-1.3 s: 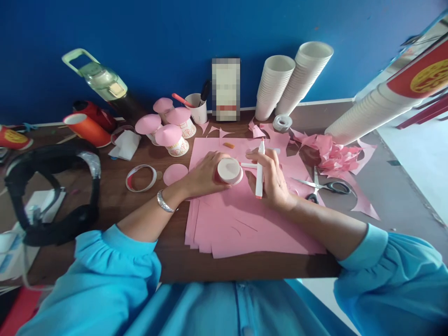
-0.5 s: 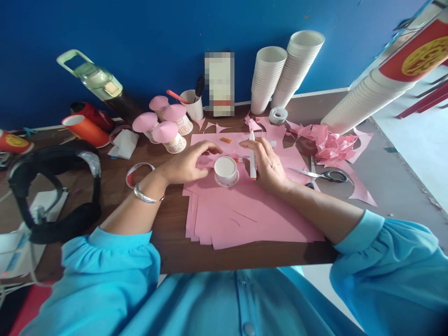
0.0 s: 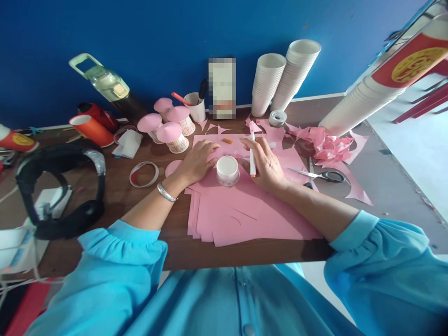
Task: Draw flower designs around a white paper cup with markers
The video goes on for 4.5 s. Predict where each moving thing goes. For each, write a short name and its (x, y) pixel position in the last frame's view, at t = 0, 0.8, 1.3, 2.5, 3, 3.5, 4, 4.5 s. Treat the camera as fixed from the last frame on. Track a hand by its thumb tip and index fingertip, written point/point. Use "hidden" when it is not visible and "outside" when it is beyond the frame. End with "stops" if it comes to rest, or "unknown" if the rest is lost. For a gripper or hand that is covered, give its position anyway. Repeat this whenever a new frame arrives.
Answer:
white marker with amber end: (252, 154) (256, 155) (261, 147) (241, 147) stops
white marker with orange end: (244, 160) (244, 160) (244, 160) hidden hidden hidden (255, 149) (260, 130)
amber marker cap: (227, 141) (229, 141) (228, 144) (220, 147) stops
orange marker cap: (240, 160) (240, 160) (240, 160) (240, 160) (240, 160) (240, 160) (244, 136) (212, 124)
left hand: (217, 159)/(219, 150) (223, 144)/(229, 142) (233, 148)/(232, 147) (220, 137)/(226, 131) (206, 115)/(222, 96) (205, 118)/(221, 101) (212, 118)/(216, 109) (214, 121)/(214, 128)
right hand: (241, 160)/(237, 140) (243, 154)/(245, 149) (249, 142)/(251, 148) (245, 154)/(245, 149) (244, 158)/(246, 161) (244, 157)/(246, 163) (250, 144)/(249, 149) (262, 136)/(255, 134)

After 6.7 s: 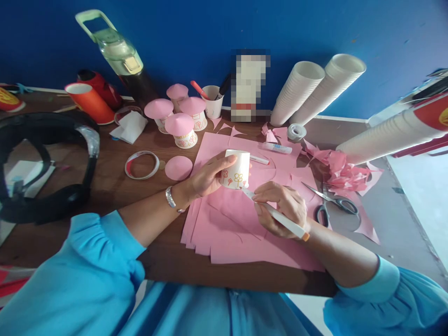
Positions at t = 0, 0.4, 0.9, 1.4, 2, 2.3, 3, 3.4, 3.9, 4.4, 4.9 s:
white marker with orange end: (281, 218) (279, 220) (276, 221) (272, 221) (275, 221) (275, 220) (271, 221) (271, 222) (277, 226) (272, 224) (271, 222)
left hand: (236, 155)/(245, 162) (236, 156)/(245, 162) (238, 158)/(246, 158) (240, 159)/(246, 160) (241, 159)/(248, 161) (241, 159)/(248, 161) (241, 160)/(248, 162) (241, 160)/(247, 163) (243, 159)/(250, 162) stops
right hand: (259, 200)/(254, 204) (258, 201)/(254, 206) (252, 200)/(249, 205) (249, 200)/(248, 205) (252, 199)/(249, 203) (253, 197)/(250, 203) (250, 200)/(246, 204) (250, 199)/(247, 205) (254, 201)/(251, 208) (250, 200)/(247, 207) (251, 198)/(248, 205)

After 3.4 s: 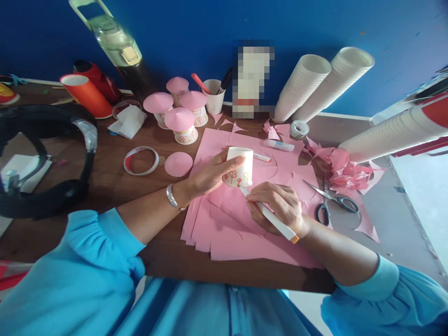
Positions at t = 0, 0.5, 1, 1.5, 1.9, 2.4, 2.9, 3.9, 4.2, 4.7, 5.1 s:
left hand: (243, 157)/(248, 159) (245, 155)/(251, 159) (247, 156)/(248, 161) (247, 157)/(248, 159) (250, 158)/(246, 162) (242, 153)/(247, 156) (234, 145)/(245, 150) unknown

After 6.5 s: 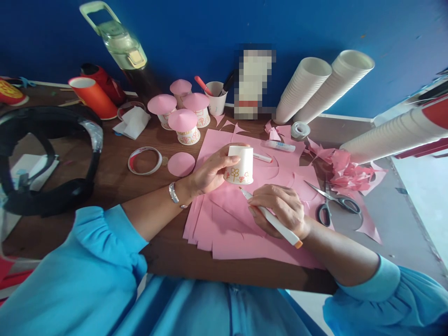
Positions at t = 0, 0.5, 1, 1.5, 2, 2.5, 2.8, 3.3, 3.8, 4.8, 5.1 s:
left hand: (239, 157)/(250, 148) (243, 156)/(243, 157) (233, 151)/(244, 148) (237, 155)/(249, 146) (238, 159)/(251, 147) stops

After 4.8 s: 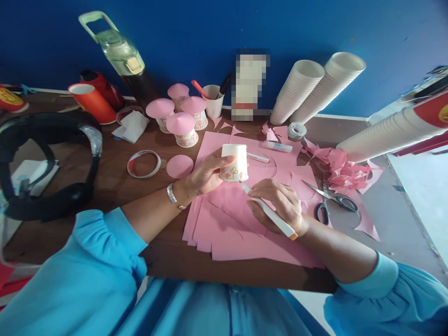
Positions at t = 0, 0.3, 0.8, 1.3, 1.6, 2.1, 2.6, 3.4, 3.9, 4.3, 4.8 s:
left hand: (237, 156)/(247, 152) (234, 156)/(248, 150) (235, 158)/(249, 151) (235, 160)/(249, 150) (233, 158)/(250, 151) (235, 159)/(251, 151) (232, 158)/(248, 148) (233, 154)/(244, 151) (234, 154)/(246, 141) (232, 156)/(248, 146) (234, 159)/(248, 146)

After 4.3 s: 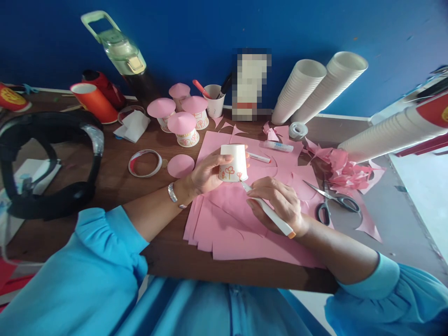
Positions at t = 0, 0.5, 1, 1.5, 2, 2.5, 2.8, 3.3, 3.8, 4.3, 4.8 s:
white marker with orange end: (270, 214) (270, 214) (269, 214) (271, 216) (270, 214) (272, 212) (273, 214) (274, 208) (293, 156) (283, 157) (292, 158)
left hand: (233, 155)/(249, 146) (235, 158)/(249, 146) (236, 160)/(248, 148) (234, 159)/(248, 148) (234, 159)/(249, 147) (233, 158)/(248, 148) (233, 157)/(245, 144) (233, 156)/(244, 141) (232, 152)/(241, 142) (231, 151)/(236, 146) (232, 151)/(237, 149)
right hand: (251, 196)/(246, 198) (251, 196)/(247, 199) (250, 197)/(245, 198) (250, 198)/(247, 201) (251, 197)/(247, 198) (253, 193)/(249, 196) (254, 196)/(249, 199) (254, 196)/(248, 191) (274, 156)/(282, 138) (269, 155)/(278, 134) (283, 147)/(276, 148)

